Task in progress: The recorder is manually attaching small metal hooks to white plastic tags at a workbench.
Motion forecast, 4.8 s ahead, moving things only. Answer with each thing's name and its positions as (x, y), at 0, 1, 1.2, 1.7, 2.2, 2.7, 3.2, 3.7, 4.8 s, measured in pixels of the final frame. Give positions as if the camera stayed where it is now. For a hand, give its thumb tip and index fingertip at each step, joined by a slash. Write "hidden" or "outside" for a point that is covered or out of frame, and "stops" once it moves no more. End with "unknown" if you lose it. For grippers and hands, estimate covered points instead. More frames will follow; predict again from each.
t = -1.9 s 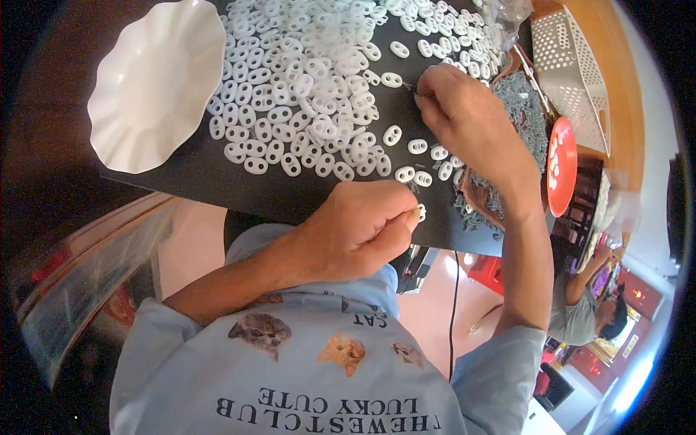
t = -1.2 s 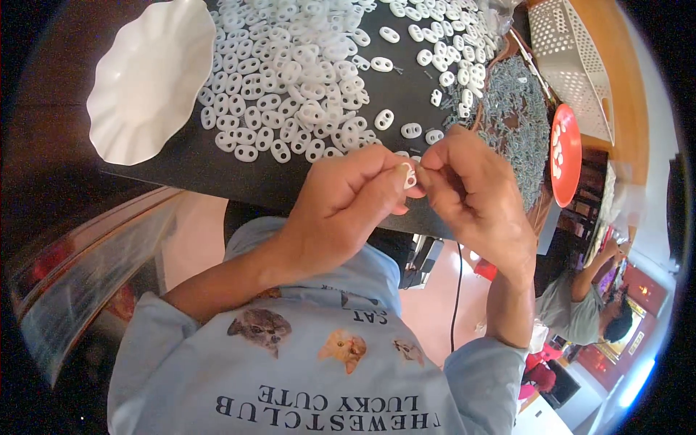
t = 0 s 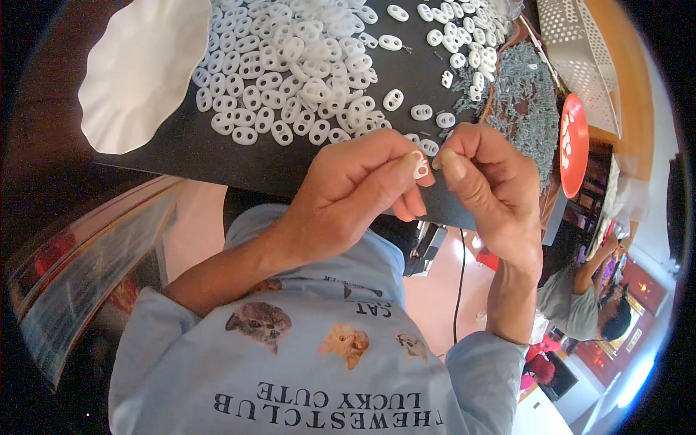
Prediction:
small white plastic two-hole insert: (420, 165) (421, 166) (419, 166) (414, 171) (416, 177) (410, 177) (411, 179) (409, 184) (416, 181)
left hand: (407, 164)/(426, 174) (412, 164)/(403, 195) (410, 165)/(402, 195) (404, 170)/(407, 194) (402, 174)/(407, 197) (400, 172)/(399, 203) (401, 175)/(401, 201) stops
right hand: (446, 160)/(443, 165) (436, 155)/(442, 159) (433, 157)/(439, 161) (424, 162)/(433, 170) (430, 168)/(436, 172) (424, 171)/(429, 177) (423, 172)/(429, 178) (420, 178)/(427, 187) (430, 181)/(435, 186)

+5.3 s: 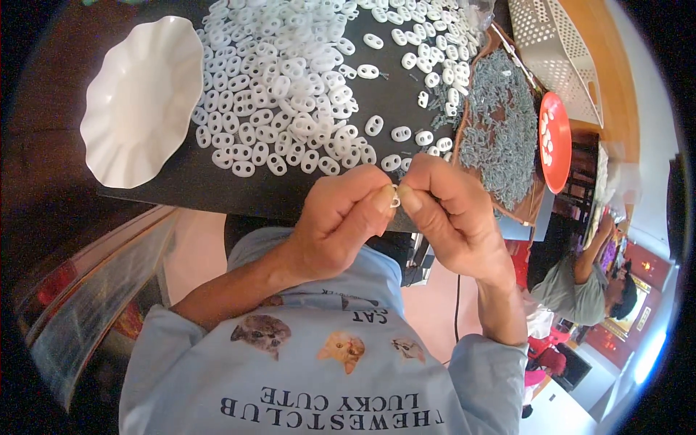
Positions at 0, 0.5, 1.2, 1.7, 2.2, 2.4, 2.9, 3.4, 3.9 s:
left hand: (386, 195)/(385, 217) (381, 191)/(382, 217) (383, 194)/(388, 209) (380, 193)/(389, 204) (385, 191)/(394, 200) (384, 193)/(390, 206) (382, 197)/(391, 211) unknown
right hand: (404, 196)/(414, 202) (406, 188)/(410, 192) (445, 91)/(449, 81) (435, 49)/(434, 40) (437, 156)/(439, 152) (412, 185)/(415, 180) (436, 132)/(438, 130) (422, 41)/(418, 32) (413, 45)/(413, 33)

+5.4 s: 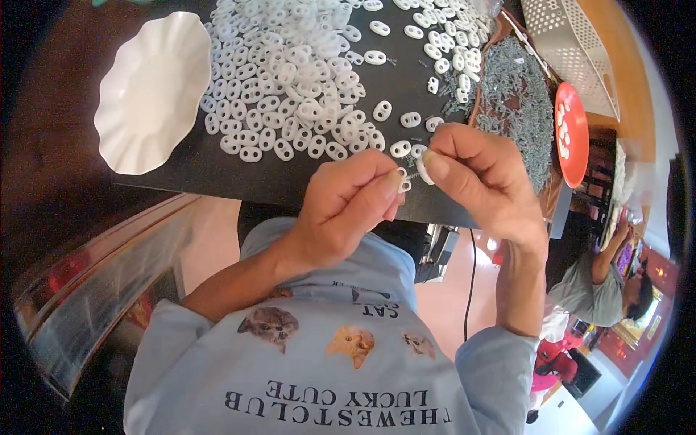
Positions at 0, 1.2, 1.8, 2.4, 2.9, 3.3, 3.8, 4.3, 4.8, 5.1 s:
small white plastic two-hole insert: (403, 181) (405, 178) (412, 197) (410, 197) (414, 204) (417, 204) (414, 202) (418, 204) (413, 209) (417, 210)
small gray metal spring: (413, 175) hidden hidden hidden hidden (419, 198) hidden hidden hidden hidden
white oval two-hole plastic shell: (424, 171) (409, 166) (420, 188) (417, 186) (422, 190) (420, 185) (421, 187) (425, 189) (421, 193) (421, 196)
left hand: (392, 178)/(397, 198) (393, 173)/(398, 193) (406, 175)/(406, 199) (408, 169)/(408, 192) (408, 180)/(412, 199) (405, 178)/(411, 196) (410, 181)/(404, 203) (409, 184)/(406, 208) (410, 188)/(399, 213) (409, 187)/(399, 215)
right hand: (430, 164)/(447, 177) (412, 169)/(423, 171) (415, 202)/(423, 174) (405, 203)/(427, 182) (416, 211)/(424, 211) (420, 210)/(421, 212) (420, 210)/(413, 208) (426, 212)/(416, 210) (421, 214)/(416, 210) (412, 223)/(421, 208)

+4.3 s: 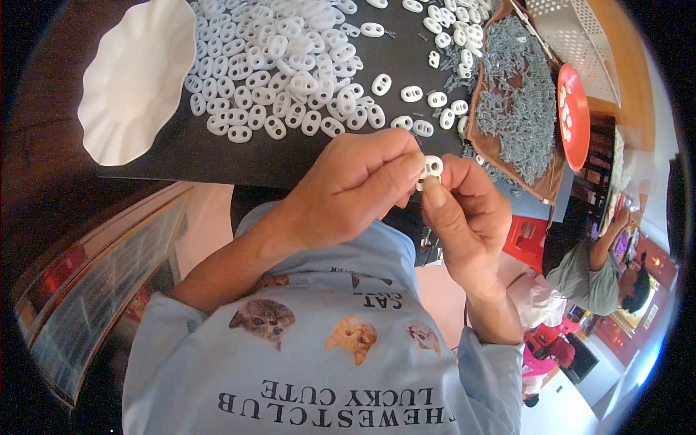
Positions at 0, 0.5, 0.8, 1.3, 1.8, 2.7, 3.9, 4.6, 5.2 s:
small white plastic two-hole insert: (424, 183) (420, 188) (424, 189) (418, 200) (420, 201) (418, 200) hidden hidden hidden
white oval two-hole plastic shell: (431, 166) (428, 171) (427, 174) (422, 190) (421, 195) (421, 190) hidden hidden hidden
left hand: (415, 161)/(411, 187) (415, 166)/(404, 192) (415, 164)/(403, 195) (411, 178)/(411, 201) (414, 184)/(393, 205) (408, 180)/(399, 200) (423, 190)/(386, 201) (423, 202)/(398, 205) (423, 204)/(403, 207)
right hand: (434, 192)/(422, 189) (429, 193)/(422, 189) (418, 204)/(427, 187) (395, 218)/(427, 169) (397, 220)/(424, 179) (432, 185)/(432, 181) outside outside (414, 2)/outside

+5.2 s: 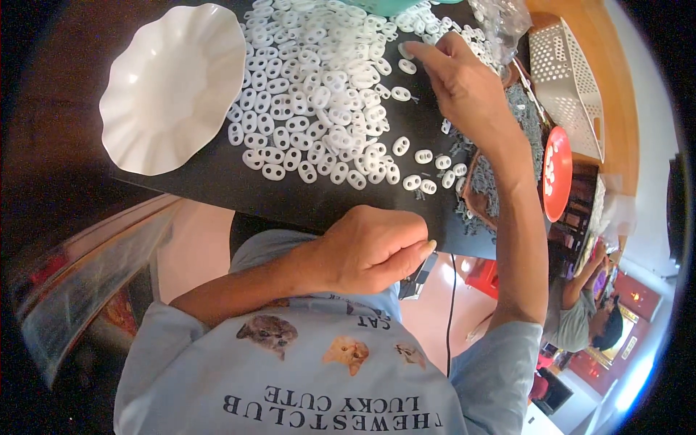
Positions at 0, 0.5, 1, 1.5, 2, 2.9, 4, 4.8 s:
white oval two-hole plastic shell: (406, 50) (412, 70) stops
small white plastic two-hole insert: hidden hidden hidden (420, 60) (432, 65) (434, 225) (426, 229) (427, 229)
left hand: (423, 251)/(406, 252) (423, 250)/(405, 252) (423, 248)/(398, 250) (423, 251)/(407, 252) (422, 248)/(403, 250) (420, 244)/(423, 232) (420, 227)/(415, 229) (419, 230)/(415, 231)
right hand: (439, 69)/(416, 48) (449, 76)/(439, 56) (439, 56)/(424, 38) (446, 68)/(430, 50) (439, 70)/(442, 62) (444, 230)/(449, 228) (519, 176)/(514, 165) (517, 148)/(518, 143)

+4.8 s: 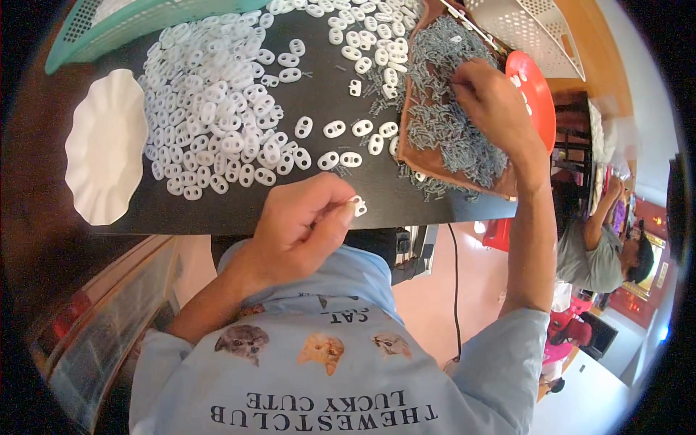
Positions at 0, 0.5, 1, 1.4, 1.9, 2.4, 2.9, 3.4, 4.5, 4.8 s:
small white plastic two-hole insert: (358, 206) (346, 198) (339, 193) (347, 191) (350, 194) (351, 195) (349, 201) (348, 204) (349, 189) (346, 187)
small gray metal spring: hidden (375, 179) (370, 178) (366, 178) (359, 186) (358, 191) (357, 195) (356, 200) (364, 184) (360, 181)
left hand: (348, 209)/(346, 211) (335, 197)/(354, 192) (327, 193)/(348, 181) (337, 190)/(356, 180) (340, 194)/(352, 195) (342, 200)/(345, 203) (339, 201)/(343, 207) (339, 204)/(343, 210) (341, 193)/(340, 196) (337, 193)/(338, 195)
right hand: (465, 86)/(466, 80) (402, 179)/(401, 176) (375, 186)/(360, 169) (377, 186)/(376, 181) (369, 189)/(377, 188) (365, 189)/(375, 194) (362, 195)/(372, 202) (363, 198)/(370, 199) (310, 40)/(315, 27) (311, 37)/(315, 23)

